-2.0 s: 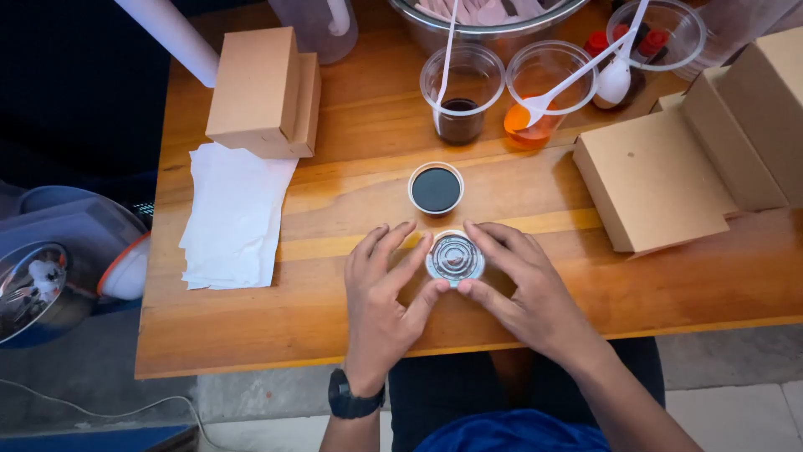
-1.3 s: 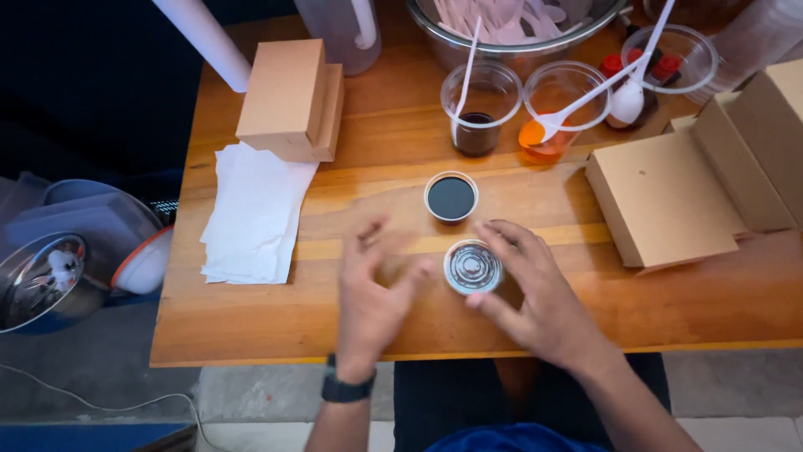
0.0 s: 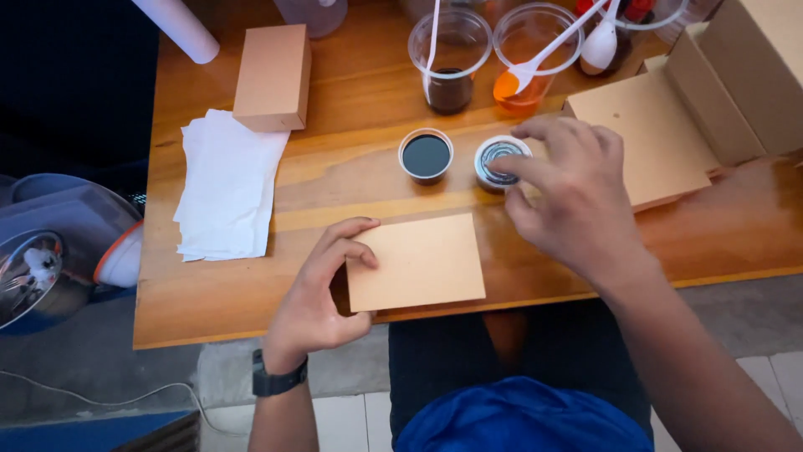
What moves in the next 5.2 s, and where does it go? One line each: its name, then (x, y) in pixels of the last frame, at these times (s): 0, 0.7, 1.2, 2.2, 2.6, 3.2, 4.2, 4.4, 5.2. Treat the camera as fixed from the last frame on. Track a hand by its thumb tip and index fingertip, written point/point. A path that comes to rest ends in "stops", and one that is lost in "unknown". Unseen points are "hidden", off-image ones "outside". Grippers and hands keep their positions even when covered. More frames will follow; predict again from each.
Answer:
small lidded sauce cup: (502, 163) (503, 165) hidden hidden (539, 172) (521, 248) (477, 255) stops
brown cardboard takeaway box: (415, 261) (421, 245) (423, 253) (431, 223) (431, 227) (436, 221) (431, 216) (432, 216) (436, 220)
left hand: (363, 311)/(372, 270) (419, 299)/(394, 238) (417, 301)/(340, 215) (409, 323)/(359, 217) (393, 334)/(365, 223) (427, 339)/(367, 220) (426, 339)/(367, 216) (427, 341)/(367, 216) (416, 345)/(369, 218)
right hand: (518, 186)/(495, 167) (448, 273)/(434, 258) (455, 223)/(428, 190) (520, 190)/(498, 167) (534, 199)/(526, 164) (516, 277)/(519, 248) (480, 283)/(484, 264) (483, 291)/(486, 270) (498, 188)/(498, 124)

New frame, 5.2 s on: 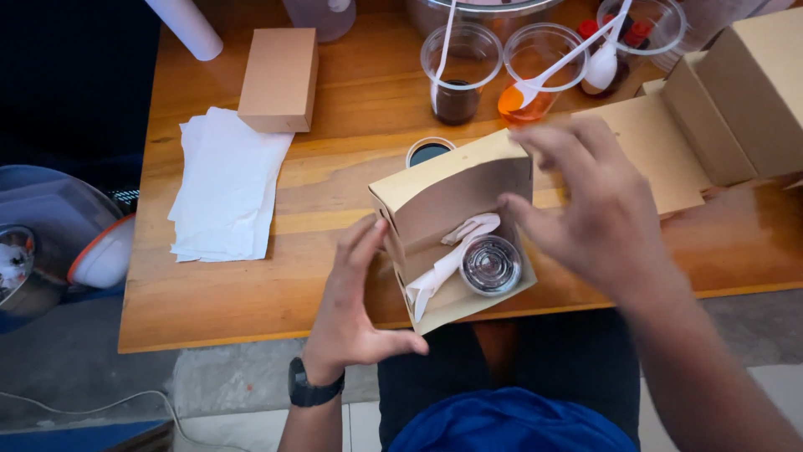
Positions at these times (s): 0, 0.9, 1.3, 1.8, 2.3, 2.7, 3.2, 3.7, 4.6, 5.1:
brown cardboard takeaway box: (453, 229) (463, 266) (476, 265) (471, 264) (462, 255) (455, 248) (458, 250) (452, 256) (579, 241) (658, 170)
left hand: (426, 353)/(382, 224) (408, 286)/(437, 281) (410, 285)/(438, 280) (397, 275)/(428, 272) (409, 284)/(426, 276) (407, 281)/(425, 277) (433, 297)/(421, 285) (429, 301)/(415, 278) (531, 202)/(521, 194) (642, 129)/(630, 83)
right hand: (509, 199)/(515, 137) (550, 272)/(536, 270) (447, 348)/(423, 349) (423, 315)/(444, 337) (428, 301)/(437, 322) (430, 296)/(423, 316) (495, 271)/(504, 233) (500, 276)/(504, 244) (618, 308)/(690, 310) (664, 240)/(706, 234)

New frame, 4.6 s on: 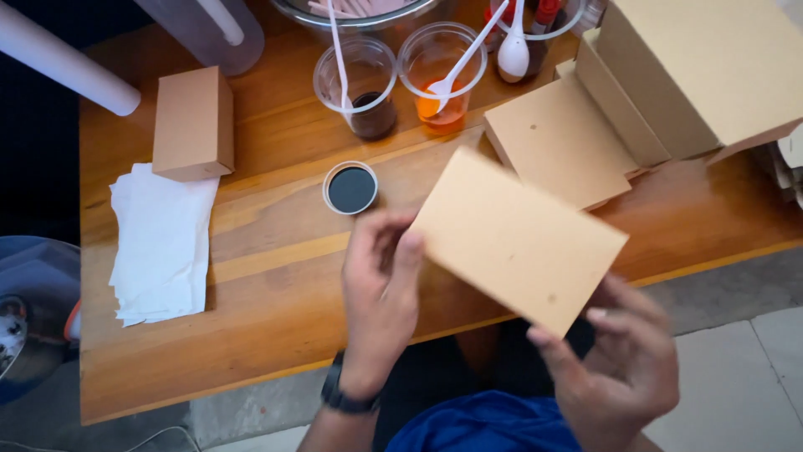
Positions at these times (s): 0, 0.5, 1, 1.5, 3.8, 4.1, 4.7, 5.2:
brown cardboard takeaway box: (517, 240) (591, 149) (585, 134) stops
clear ridged plastic lid: hidden hidden hidden hidden hidden hidden (339, 183) (367, 196)
left hand: (414, 233)/(414, 219) (532, 128)/(514, 79) (532, 141)/(530, 101) (298, 196)/(293, 121) (324, 176)/(342, 143) (300, 169)/(326, 170) (320, 188)/(322, 207) (344, 202)/(343, 206)
right hand: (532, 324)/(600, 319) (575, 241)/(615, 231) (562, 241)/(594, 215) (499, 314)/(484, 317) unknown

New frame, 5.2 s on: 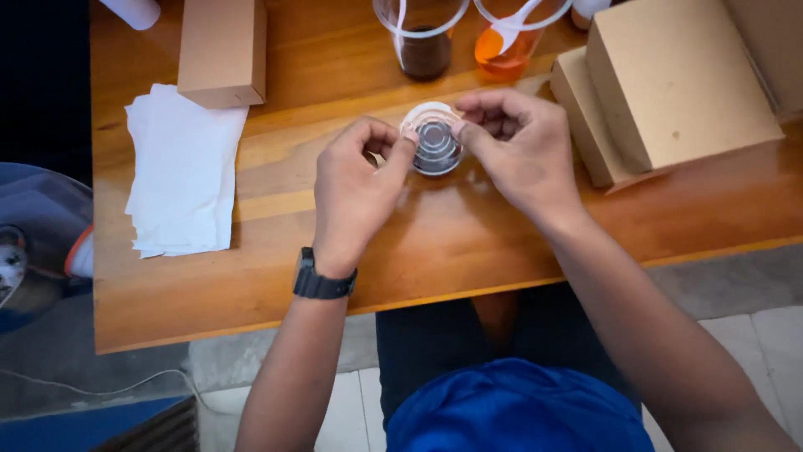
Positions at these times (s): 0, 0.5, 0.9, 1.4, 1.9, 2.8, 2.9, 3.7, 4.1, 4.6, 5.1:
clear ridged plastic lid: (432, 132) (432, 137) (436, 141) (438, 140) (437, 141) (443, 145) (444, 144) (444, 142) stops
left hand: (406, 137)/(403, 142) (406, 143)/(397, 147) (412, 148)/(402, 161) (416, 155)/(401, 156) (408, 150)/(398, 147) (411, 152)/(406, 146) (415, 155)/(409, 145) (415, 152)/(412, 144) (431, 163)/(413, 142) (438, 163)/(416, 141) (434, 158)/(416, 144)
right hand: (459, 127)/(459, 100) (465, 125)/(461, 108) (458, 134)/(458, 112) (460, 143)/(464, 111) (460, 145)/(464, 115) (473, 145)/(469, 122) (476, 141)/(471, 117) (473, 137)/(475, 127) (466, 146)/(477, 134) (470, 148)/(474, 126) (478, 139)/(477, 127)

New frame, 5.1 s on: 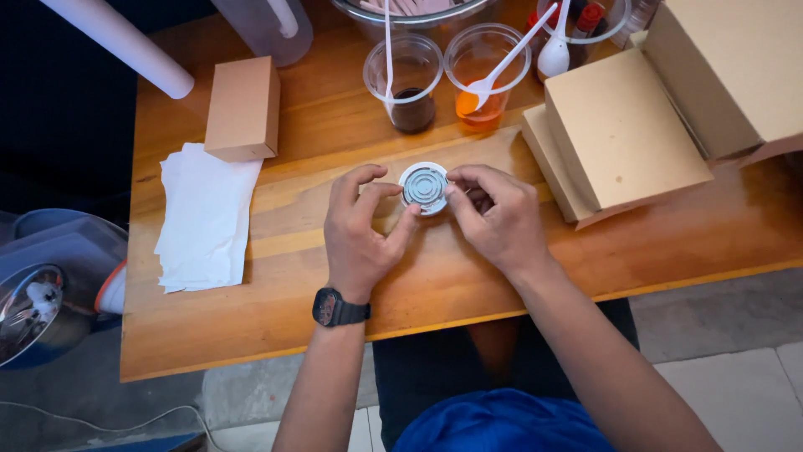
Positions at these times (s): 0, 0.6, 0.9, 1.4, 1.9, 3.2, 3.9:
left hand: (415, 204)/(398, 193) (410, 198)/(399, 190) (411, 199)/(399, 181) (410, 202)/(397, 182) (393, 194)/(385, 203) (391, 191)/(386, 202) (388, 195)/(398, 171)
right hand: (453, 188)/(450, 178) (449, 183)/(446, 181) (451, 182)/(447, 174) (450, 181)/(443, 166) (472, 169)/(473, 178) (448, 185)/(443, 173) (458, 174)/(456, 179)

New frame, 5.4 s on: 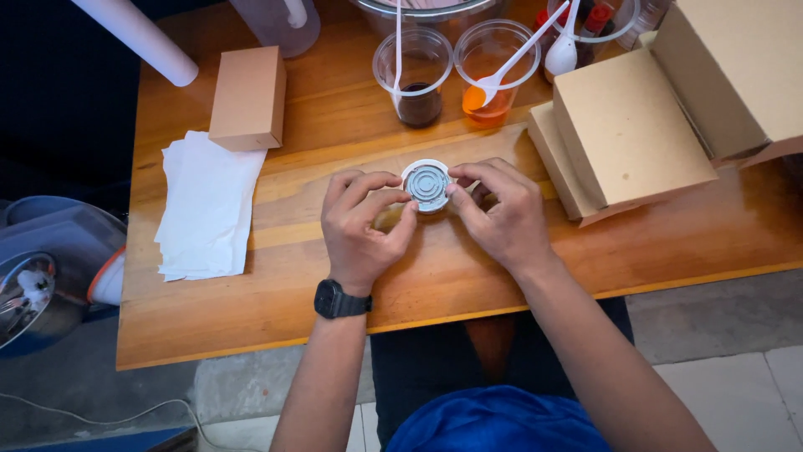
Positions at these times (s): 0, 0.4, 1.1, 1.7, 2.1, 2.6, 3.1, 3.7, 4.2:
left hand: (412, 198)/(408, 199) (415, 197)/(406, 183) (412, 199)/(404, 184) (405, 195)/(403, 183) (408, 195)/(409, 167) (422, 208)/(415, 158) (424, 211)/(413, 161) (421, 203)/(413, 160) (422, 203)/(414, 160)

